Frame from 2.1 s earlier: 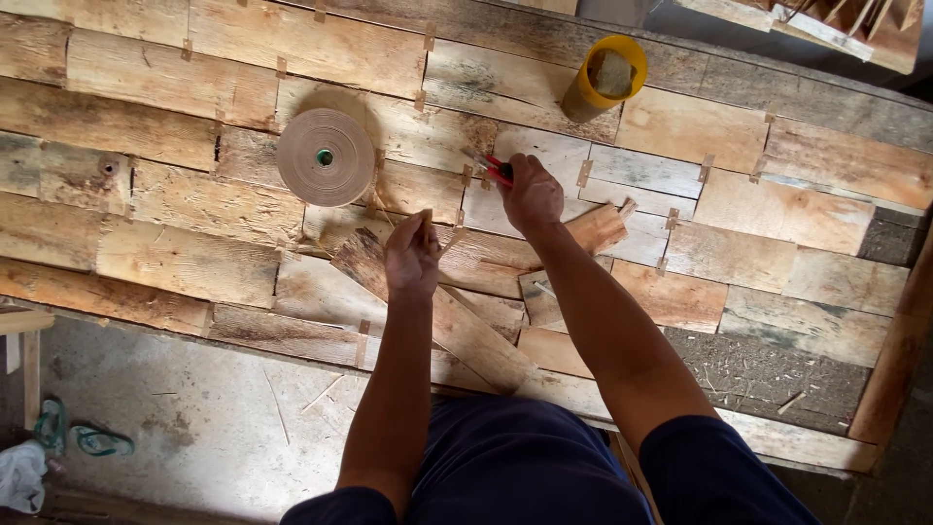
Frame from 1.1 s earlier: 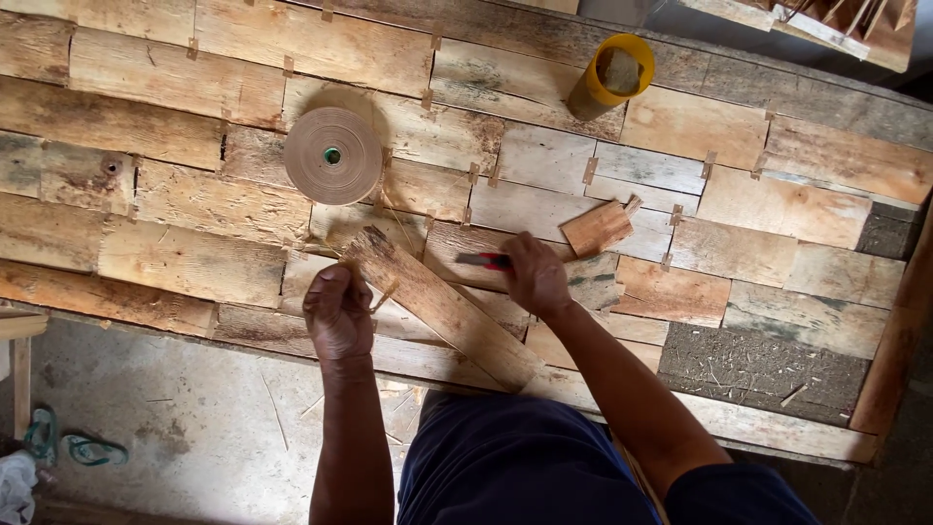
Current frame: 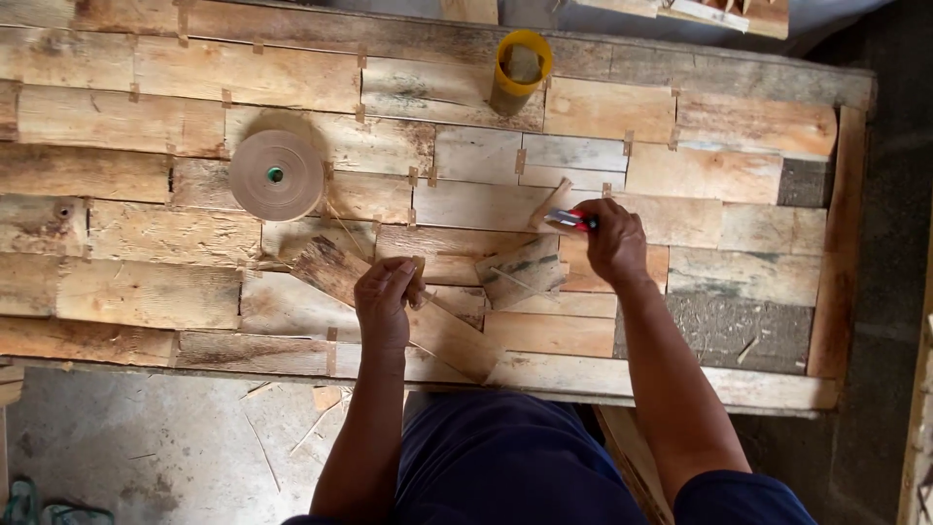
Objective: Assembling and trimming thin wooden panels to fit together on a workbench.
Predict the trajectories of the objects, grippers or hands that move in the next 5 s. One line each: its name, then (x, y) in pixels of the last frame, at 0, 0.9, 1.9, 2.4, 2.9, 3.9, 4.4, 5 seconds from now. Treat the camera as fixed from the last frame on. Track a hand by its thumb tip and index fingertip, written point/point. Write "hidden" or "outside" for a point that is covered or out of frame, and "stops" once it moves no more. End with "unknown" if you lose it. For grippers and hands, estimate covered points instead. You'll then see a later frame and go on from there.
red utility knife: (574, 220) (564, 181) (464, 312) (503, 268) (525, 318) (567, 194) (549, 195) (574, 123)
strip of brown paper tape: (417, 280) (421, 352) (313, 392) (404, 332) (461, 257) (544, 222) (541, 223) (553, 166)
gray-stained veneer offcut: (522, 271) (522, 271) (519, 266) (502, 273) (528, 339) (544, 337) stops
left hand: (409, 267)/(416, 266) (392, 335)/(397, 328) (264, 377)/(264, 372) (388, 315)/(394, 306) (461, 248)/(460, 243) (542, 218)/(541, 217) (544, 211)/(535, 215) (558, 160)/(557, 171)
right hand: (588, 218)/(580, 210) (568, 193)/(569, 185) (474, 317)/(457, 294) (522, 271)/(523, 243) (538, 327)/(538, 317) (553, 210)/(554, 212) (553, 207)/(554, 204) (563, 135)/(574, 144)

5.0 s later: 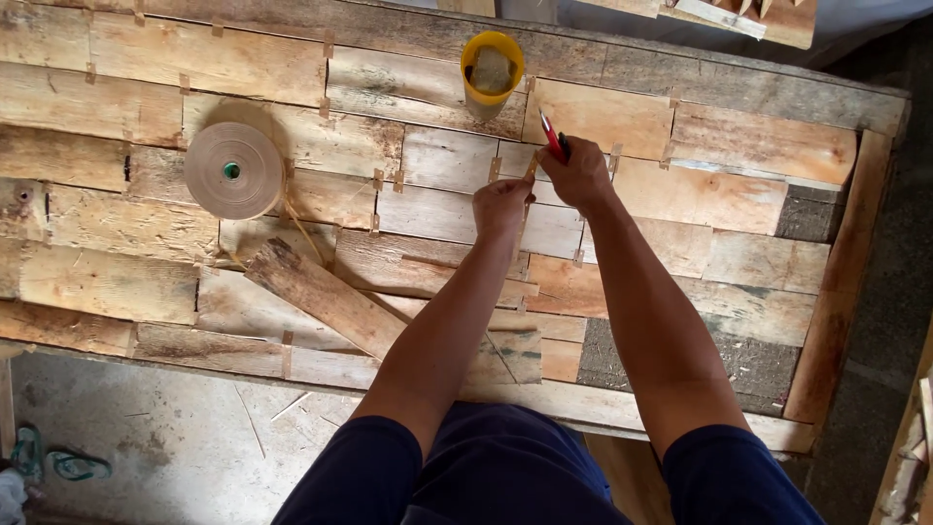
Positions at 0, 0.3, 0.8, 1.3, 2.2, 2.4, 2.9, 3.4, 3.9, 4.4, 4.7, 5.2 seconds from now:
red utility knife: (553, 139) (552, 93) (546, 74) (546, 71) (547, 70) (545, 70) (546, 73) (548, 78) (547, 84) (581, 99) (574, 104) (573, 103)
left hand: (534, 176)/(533, 186) (532, 149)/(535, 161) (526, 146)/(532, 160) (528, 145)/(533, 161) (524, 145)/(532, 162) (521, 147)/(531, 165) (521, 141)/(529, 169) (517, 141)/(528, 163) (494, 135)/(524, 154) (519, 152)/(521, 157) stops
right hand: (539, 151)/(552, 161) (535, 126)/(549, 139) (535, 122)/(544, 129) (533, 124)/(541, 127) (530, 123)/(548, 116) (523, 125)/(549, 117) (525, 132)/(552, 115) (527, 132)/(553, 114) (526, 140)/(552, 112) (572, 148)/(571, 125) (568, 151)/(562, 129) (565, 147)/(558, 129)

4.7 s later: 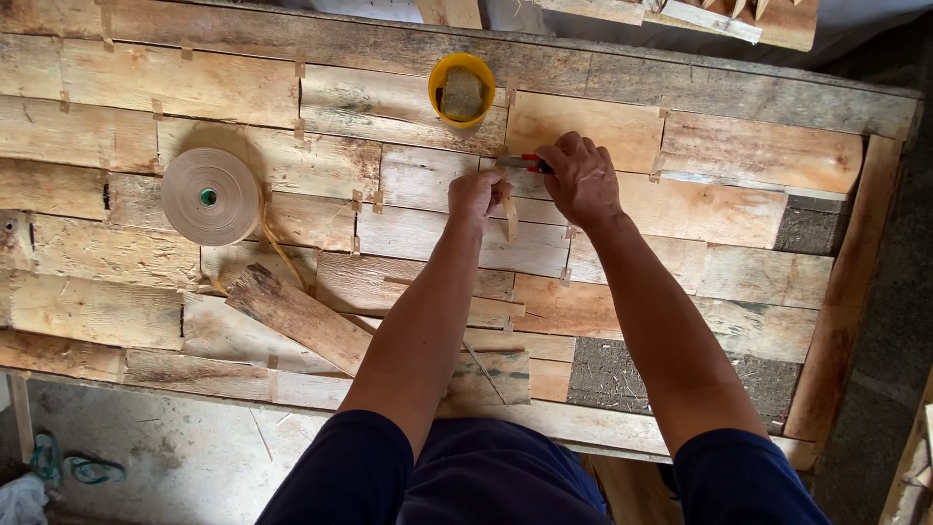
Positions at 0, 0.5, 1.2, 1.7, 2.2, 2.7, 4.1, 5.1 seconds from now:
red utility knife: (532, 163) (531, 163) (541, 166) (513, 267) (530, 252) stops
strip of brown paper tape: (509, 207) (509, 207) (501, 208) (383, 276) (340, 354) (329, 362) (464, 278) (483, 189)
left hand: (500, 171)/(502, 173) (500, 172)/(502, 174) (488, 170)/(491, 170) (357, 245)/(360, 239) (304, 333)/(314, 325) (297, 339)/(308, 329) (464, 278)/(466, 278) (487, 181)/(491, 183)
right hand: (549, 176)/(542, 154) (546, 173)/(538, 154) (556, 181)/(550, 161) (525, 264)/(522, 252) (460, 193)/(486, 135) (481, 182)/(507, 136) (465, 274)/(470, 267) (492, 160)/(497, 158)

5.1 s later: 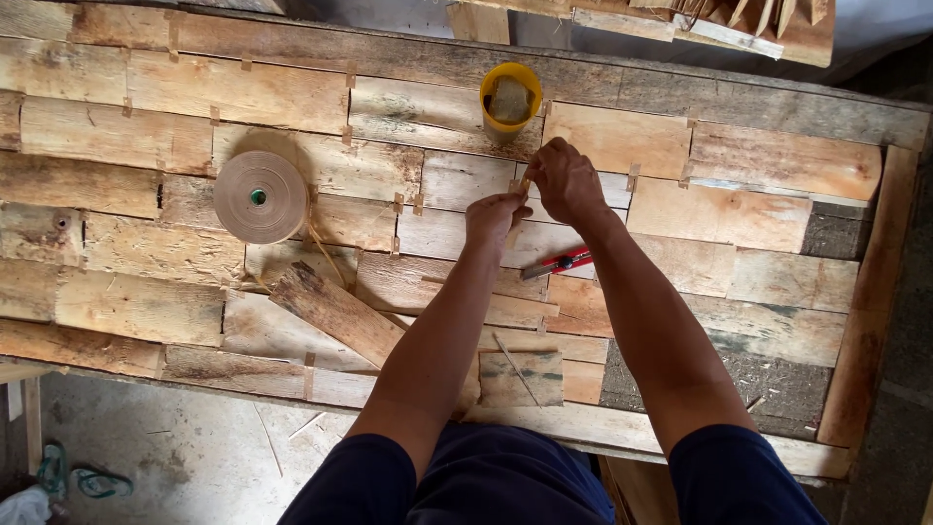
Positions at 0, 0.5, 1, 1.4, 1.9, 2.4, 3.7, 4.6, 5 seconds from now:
red utility knife: (564, 262) (564, 262) (564, 262) (564, 262) (564, 262) (564, 262) (570, 259) (547, 160) (543, 157)
left hand: (522, 195)/(525, 197) (521, 165)/(524, 178) (521, 159)/(524, 182) (526, 150)/(524, 186) (524, 158)/(525, 187) (490, 154)/(516, 174) (512, 175)/(514, 179) (510, 169)/(513, 172) (508, 168)/(510, 171)
right hand: (532, 173)/(536, 172) (528, 140)/(530, 138) (523, 144)/(528, 138) (527, 150)/(536, 127) (525, 140)/(536, 115) (518, 159)/(533, 123) (579, 258)/(576, 247) (565, 167)/(569, 155) (561, 163)/(563, 153)

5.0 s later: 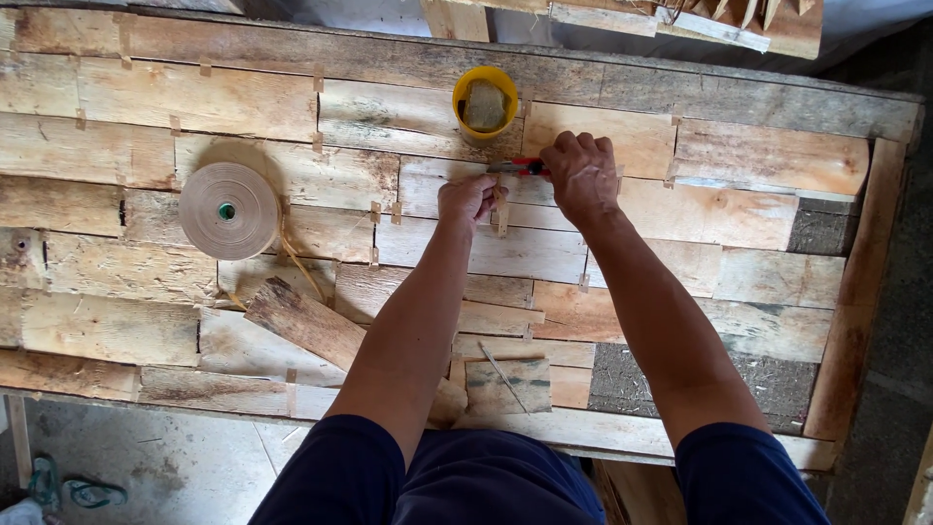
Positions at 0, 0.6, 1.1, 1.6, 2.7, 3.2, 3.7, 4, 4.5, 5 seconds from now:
red utility knife: (526, 166) (527, 164) (533, 170) (500, 285) (493, 290) (493, 290) (493, 290) (493, 290) (493, 290) (478, 294)
strip of brown paper tape: (500, 210) (501, 208) (497, 208) (407, 242) (314, 368) (307, 362) (308, 357) (310, 355) (307, 363) (322, 347)
left hand: (492, 176)/(494, 180) (492, 175)/(494, 178) (490, 176)/(492, 181) (388, 218)/(391, 217) (280, 349)/(287, 340) (271, 350)/(276, 340) (273, 344)/(278, 333) (274, 343)/(278, 334) (271, 347)/(278, 336) (298, 337)/(300, 327)
right hand: (545, 173)/(547, 163) (548, 171)/(548, 162) (553, 174)/(552, 168) (515, 277)/(509, 274) (481, 161)/(565, 116) (491, 157)/(579, 116) (490, 151)/(580, 111) (494, 150)/(581, 114) (507, 156)/(582, 120) (492, 315)/(487, 289)

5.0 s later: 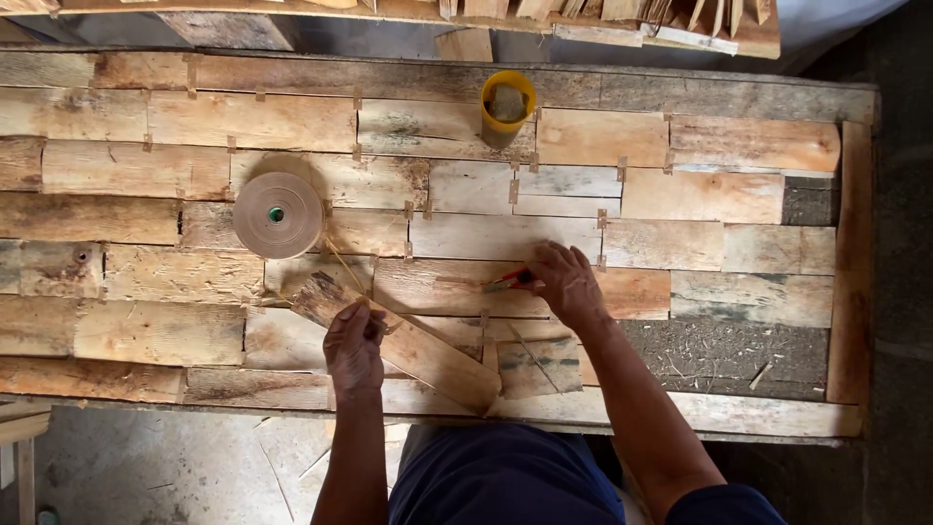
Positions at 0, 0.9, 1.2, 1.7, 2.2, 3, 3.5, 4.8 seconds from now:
red utility knife: (515, 280) (569, 310) (610, 308) (631, 294) (658, 284) (640, 209) (643, 199) (605, 180)
strip of brown paper tape: (382, 321) (456, 336) (575, 311) (619, 309) (639, 289) (637, 241) (640, 224) (620, 212)
left hand: (361, 311)/(363, 302) (478, 323)/(475, 322) (557, 306)/(560, 300) (625, 308)/(627, 301) (643, 284)/(628, 253) (629, 236)/(624, 242) (635, 234)/(630, 241) (619, 217)/(619, 224)
right hand: (531, 291)/(526, 267) (555, 328)/(563, 308) (594, 320)/(592, 312) (646, 306)/(645, 300) (678, 297)/(679, 287) (655, 219)/(659, 216) (656, 211)/(660, 206) (623, 190)/(633, 186)

